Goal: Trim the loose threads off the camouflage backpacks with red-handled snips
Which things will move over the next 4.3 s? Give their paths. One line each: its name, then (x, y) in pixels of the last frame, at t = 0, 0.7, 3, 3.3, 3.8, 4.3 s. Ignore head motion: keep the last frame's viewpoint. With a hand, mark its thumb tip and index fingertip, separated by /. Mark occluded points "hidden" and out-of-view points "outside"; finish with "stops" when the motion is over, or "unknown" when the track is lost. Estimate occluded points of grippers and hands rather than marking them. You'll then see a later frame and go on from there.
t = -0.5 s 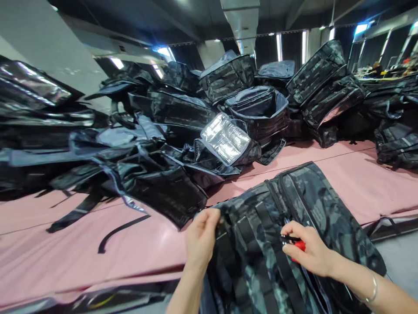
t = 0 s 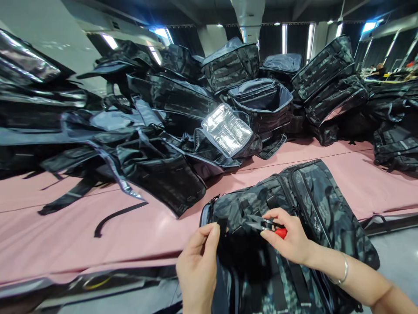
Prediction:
camouflage backpack: (284, 240) (285, 240) (259, 215) (260, 209) (263, 221) (248, 201)
red-handled snips: (269, 227) (251, 229) (361, 228) (362, 230) (365, 219) (290, 153)
left hand: (217, 230)/(216, 228) (222, 237)/(222, 236) unknown
right hand: (264, 235)/(263, 223) (248, 236)/(246, 227) (361, 221)/(358, 230) (361, 223)/(357, 230) (375, 213)/(366, 211) (294, 154)/(290, 153)

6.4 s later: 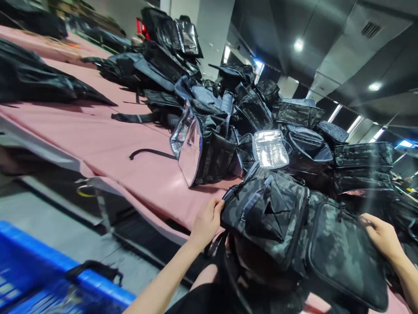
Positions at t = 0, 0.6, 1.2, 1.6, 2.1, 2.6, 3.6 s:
camouflage backpack: (297, 235) (287, 228) (287, 226) (284, 228) (290, 227) (292, 231) (301, 235)
red-handled snips: hidden hidden hidden hidden (358, 216) (312, 214) (359, 273)
left hand: (222, 203)/(222, 208) (241, 215)/(238, 210) (254, 230)/(252, 218) (302, 213)/(303, 217) (295, 201)/(292, 204) (292, 201)/(290, 202) (296, 210)/(299, 195)
right hand: (362, 223)/(355, 219) (341, 205)/(339, 208) (343, 209)/(340, 212) (350, 220)/(346, 223) (355, 214)/(352, 216) (305, 215)/(308, 211) (349, 275)/(345, 251)

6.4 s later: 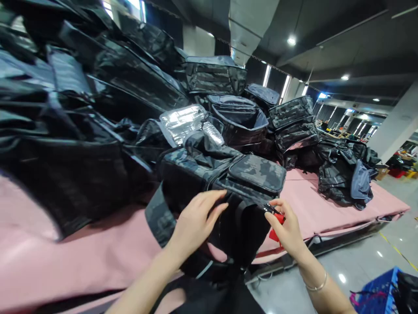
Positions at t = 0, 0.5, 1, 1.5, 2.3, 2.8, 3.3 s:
red-handled snips: (275, 214) (258, 198) (256, 196) (258, 196) (256, 198) (258, 199) (286, 197)
left hand: (224, 208)/(226, 196) (237, 173)/(234, 177) (237, 174)/(233, 178) (237, 175)/(234, 179) (236, 179)/(234, 182) (236, 181)/(233, 182) (230, 187)/(234, 178)
right hand: (267, 215)/(268, 207) (257, 197)/(255, 195) (253, 194)/(254, 193) (254, 194)/(253, 194) (251, 197)/(251, 198) (251, 198)/(251, 197) (281, 188)/(278, 184)

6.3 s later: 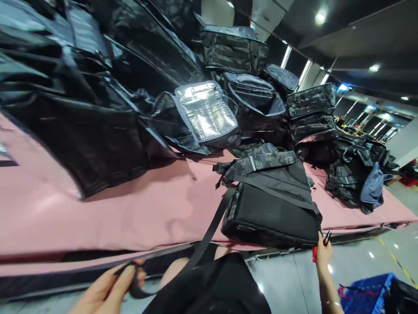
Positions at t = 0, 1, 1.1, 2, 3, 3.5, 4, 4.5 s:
camouflage backpack: (271, 199) (271, 200) (270, 200) (270, 198) (257, 180) (269, 189) (213, 201) (164, 219)
red-handled snips: (320, 246) (318, 247) (318, 249) (316, 253) (336, 237) (329, 227) (253, 250) hidden
left hand: (148, 261)/(151, 261) (239, 187)/(241, 178) (238, 188)/(238, 177) (225, 239)/(222, 224) unknown
right hand: (319, 233)/(319, 241) (318, 235)/(317, 241) (318, 236)/(317, 241) (322, 239)/(317, 249) (340, 223)/(332, 213) (330, 213)/(318, 200) (238, 255)/(224, 246) (220, 256)/(211, 245)

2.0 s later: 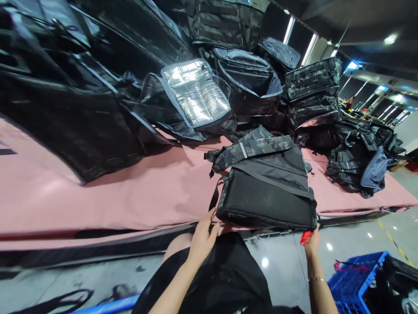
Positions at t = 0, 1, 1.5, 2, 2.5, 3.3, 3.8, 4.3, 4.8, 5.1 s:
camouflage backpack: (265, 183) (244, 163) (252, 172) (187, 184) (153, 201) (148, 207) (144, 210) (142, 229) (147, 240) (149, 240)
red-handled snips: (308, 234) (326, 220) (317, 211) (235, 232) hidden hidden hidden (174, 221) (175, 249) (172, 236)
right hand: (315, 222)/(310, 230) (331, 207)/(325, 197) (319, 197)/(309, 184) (217, 236)/(202, 228) (209, 237)/(199, 226) (206, 249)/(195, 236) (168, 193)/(166, 193) (160, 210)/(160, 217) (160, 237)/(159, 242) (162, 235)/(160, 232)

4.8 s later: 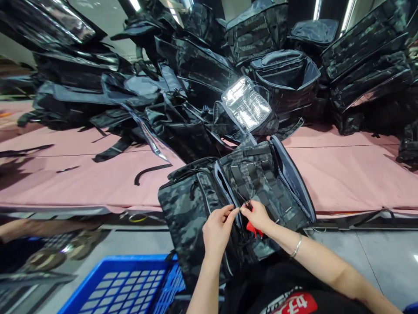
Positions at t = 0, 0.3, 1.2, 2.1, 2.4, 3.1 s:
camouflage backpack: (235, 209) (236, 209) (249, 205) (242, 206) (238, 209) (237, 207)
red-handled snips: (251, 218) (248, 209) (243, 200) (240, 193) (241, 193) (246, 195)
left hand: (236, 210)/(233, 208) (235, 205)/(235, 205) (234, 209)/(234, 203) (237, 202)/(236, 202) stops
right hand: (242, 209)/(241, 212) (243, 207)/(241, 205) (239, 198)/(239, 203) (237, 193)/(237, 199) (237, 194)/(239, 200) (249, 197)/(245, 192)

